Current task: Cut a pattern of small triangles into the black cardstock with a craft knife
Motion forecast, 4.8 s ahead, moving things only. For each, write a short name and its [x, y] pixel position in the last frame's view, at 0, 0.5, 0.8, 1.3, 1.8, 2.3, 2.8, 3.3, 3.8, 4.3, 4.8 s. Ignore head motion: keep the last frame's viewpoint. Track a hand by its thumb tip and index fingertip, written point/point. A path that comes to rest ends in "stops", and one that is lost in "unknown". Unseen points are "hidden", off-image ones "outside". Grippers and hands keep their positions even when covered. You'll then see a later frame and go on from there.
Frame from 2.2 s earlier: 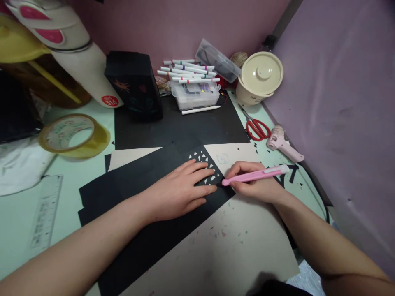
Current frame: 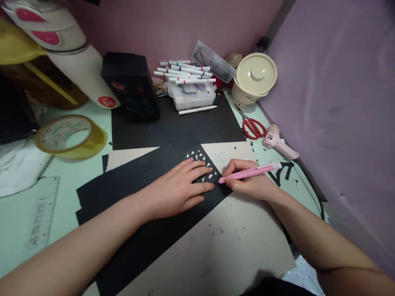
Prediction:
pink craft knife: [250, 173] [250, 173] [250, 173] [250, 174] [252, 173] [251, 174] [261, 172] [252, 189] [251, 189] [243, 212] [245, 216]
right hand: [226, 181]/[226, 182] [225, 180]/[225, 181] [225, 180]/[227, 181] [225, 181]/[226, 182] [227, 179]/[228, 182] [226, 179]/[228, 182] [232, 171]/[232, 176] [223, 181]/[227, 186] [222, 181]/[226, 186] [220, 187]/[223, 199] [221, 190]/[229, 204]

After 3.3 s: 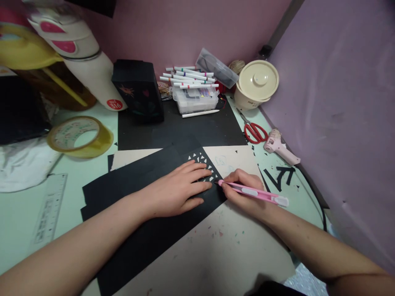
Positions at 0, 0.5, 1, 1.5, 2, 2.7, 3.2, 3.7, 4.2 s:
pink craft knife: [252, 192] [251, 193] [243, 216] [245, 219] [246, 218] [242, 219] [246, 219] [241, 225] [252, 212]
right hand: [224, 184]/[228, 189] [223, 184]/[227, 189] [221, 190]/[224, 202] [222, 192]/[230, 207] [221, 192]/[225, 206] [221, 192]/[226, 205] [221, 193]/[225, 204] [220, 194]/[226, 205] [226, 187]/[224, 192]

